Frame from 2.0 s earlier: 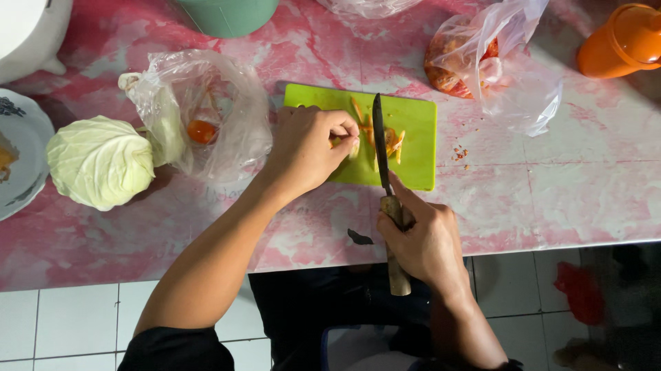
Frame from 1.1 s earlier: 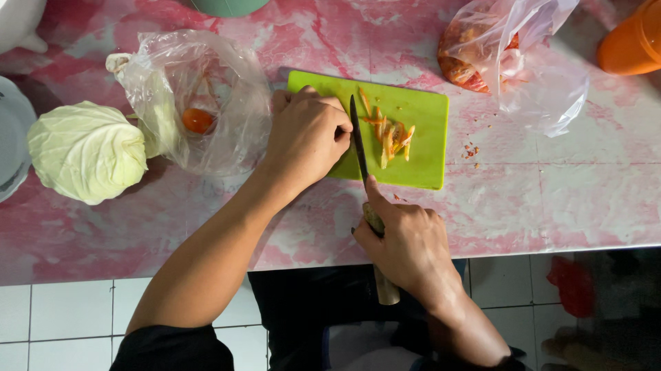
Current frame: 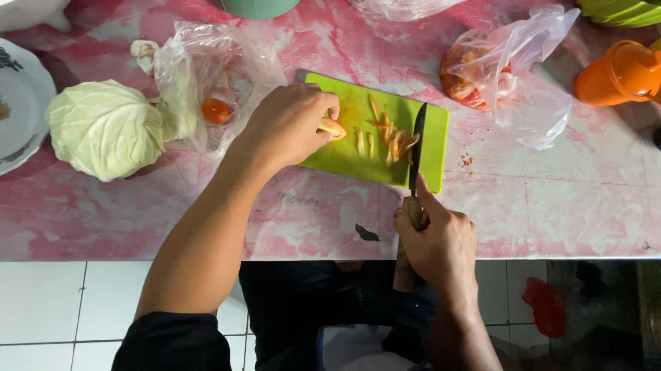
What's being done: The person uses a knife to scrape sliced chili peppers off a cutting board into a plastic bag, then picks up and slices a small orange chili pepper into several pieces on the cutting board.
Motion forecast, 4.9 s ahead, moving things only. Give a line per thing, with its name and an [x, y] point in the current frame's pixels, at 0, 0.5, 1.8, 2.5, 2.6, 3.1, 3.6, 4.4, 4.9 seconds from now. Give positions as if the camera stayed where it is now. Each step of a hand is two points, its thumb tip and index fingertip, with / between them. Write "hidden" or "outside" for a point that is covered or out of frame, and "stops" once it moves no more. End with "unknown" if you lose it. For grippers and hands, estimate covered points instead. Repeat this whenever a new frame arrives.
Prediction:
knife with wooden handle: [412, 195] [364, 185] [425, 131] [456, 161] [457, 184] [468, 200] [463, 195] [441, 178] [439, 178]
bunch of thin orange vegetable strips: [393, 139] [359, 132] [367, 157] [376, 142] [383, 148] [414, 167] [423, 158] hidden hidden
orange vegetable wedge: [332, 128] [327, 106] hidden [338, 123] stops
left hand: [332, 136]/[326, 121] [332, 117]/[316, 104] [367, 145]/[366, 139] [392, 144]/[386, 140] [405, 147]/[398, 144] [423, 178]/[433, 157] [423, 165]/[430, 152] [423, 156]/[426, 146] [418, 157]/[425, 149]
right hand: [400, 213]/[419, 177] [353, 206]/[366, 164] [424, 160]/[430, 132] [458, 190]/[459, 160] [457, 213]/[462, 182] [476, 231]/[481, 195] [456, 220]/[467, 174] [435, 202]/[439, 148] [431, 200]/[438, 155]

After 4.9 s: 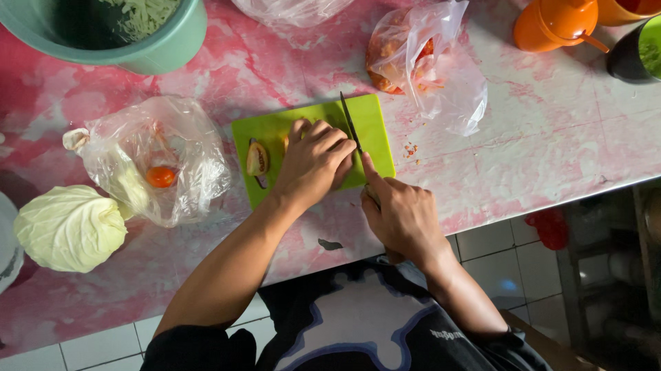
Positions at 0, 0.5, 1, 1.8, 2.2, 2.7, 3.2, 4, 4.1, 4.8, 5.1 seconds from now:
knife with wooden handle: [369, 175] [370, 184] [369, 179] [364, 177] [365, 187] [359, 176] [356, 190] [370, 187] [376, 182] [358, 175] [362, 183]
left hand: [349, 156]/[352, 148] [347, 153]/[347, 146] [341, 158]/[346, 150] [336, 157]/[344, 151] [337, 159]/[341, 150] [340, 151]/[342, 145] [335, 153]/[340, 147] [336, 152]/[333, 150] [335, 153]/[335, 149] [330, 152]/[340, 143] [330, 152]/[339, 146]
right hand: [366, 196]/[363, 154] [368, 205]/[365, 163] [367, 199]/[363, 157] [359, 198]/[358, 152] [362, 205]/[360, 162] [356, 197]/[354, 153] [349, 209]/[351, 165] [364, 204]/[367, 163] [369, 200]/[372, 156] [357, 197]/[355, 154] [357, 204]/[356, 160]

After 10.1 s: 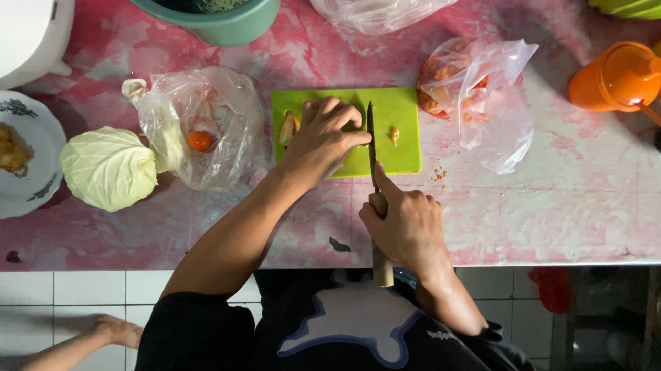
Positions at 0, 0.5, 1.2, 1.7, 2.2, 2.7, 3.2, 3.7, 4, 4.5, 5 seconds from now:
knife with wooden handle: [377, 190] [371, 182] [370, 179] [366, 178] [365, 180] [395, 183] [399, 180] [377, 172] [388, 186] [377, 184] [375, 174]
bunch of thin orange vegetable strips: [362, 145] [361, 144] [359, 143] [357, 141] [341, 146] [341, 139] [342, 132] [358, 129] [369, 138] stops
left hand: [348, 144]/[366, 142] [351, 146]/[363, 142] [347, 146]/[352, 136] [347, 146]/[350, 136] [345, 128]/[338, 129] [340, 138]/[338, 133] [336, 141]/[341, 131] [350, 129]/[351, 127] [366, 147]/[365, 139] [355, 152]/[361, 148] [350, 150]/[362, 144]
right hand: [368, 207]/[378, 166] [362, 201]/[370, 159] [359, 198]/[370, 156] [356, 199]/[367, 155] [357, 200]/[366, 159] [385, 201]/[399, 159] [389, 198]/[402, 158] [369, 190]/[384, 151] [378, 206]/[395, 167] [368, 205]/[378, 166] [366, 192]/[374, 154]

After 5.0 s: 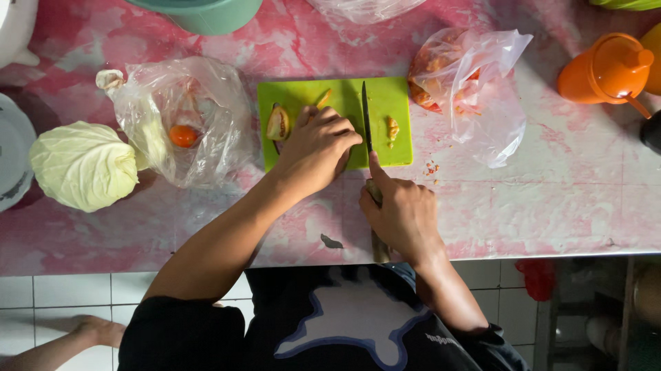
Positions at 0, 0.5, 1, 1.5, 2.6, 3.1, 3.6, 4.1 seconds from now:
knife with wooden handle: [372, 173] [378, 180] [369, 173] [373, 175] [365, 174] [364, 171] [397, 170] [378, 175]
right hand: [363, 191]/[370, 153] [369, 202]/[376, 160] [357, 193]/[366, 154] [364, 197]/[373, 155] [352, 196]/[364, 154] [352, 191]/[363, 150] [388, 186]/[401, 170] [369, 193]/[378, 152]

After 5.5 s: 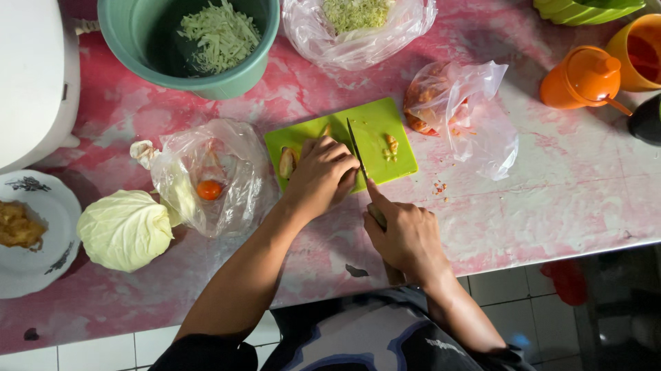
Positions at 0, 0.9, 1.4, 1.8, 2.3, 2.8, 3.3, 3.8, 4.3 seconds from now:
knife with wooden handle: [372, 199] [360, 192] [365, 199] [393, 193] [404, 197] [410, 202] [401, 199] [394, 201] [387, 207]
bunch of thin orange vegetable strips: hidden hidden hidden hidden [342, 161] [342, 170] [351, 144] [371, 171] hidden
left hand: [353, 174]/[354, 170] [349, 170]/[351, 165] [348, 157]/[346, 156] [345, 145]/[342, 135] [335, 131]/[328, 109] [342, 145]/[332, 132] [351, 150]/[346, 150] [367, 177]/[367, 171] [362, 179]/[369, 171]
right hand: [366, 216]/[368, 183] [352, 208]/[359, 173] [359, 216]/[363, 179] [385, 208]/[393, 174] [397, 215]/[405, 179] [404, 219]/[411, 184] [394, 218]/[405, 182] [390, 219]/[398, 185] [382, 224]/[386, 191]

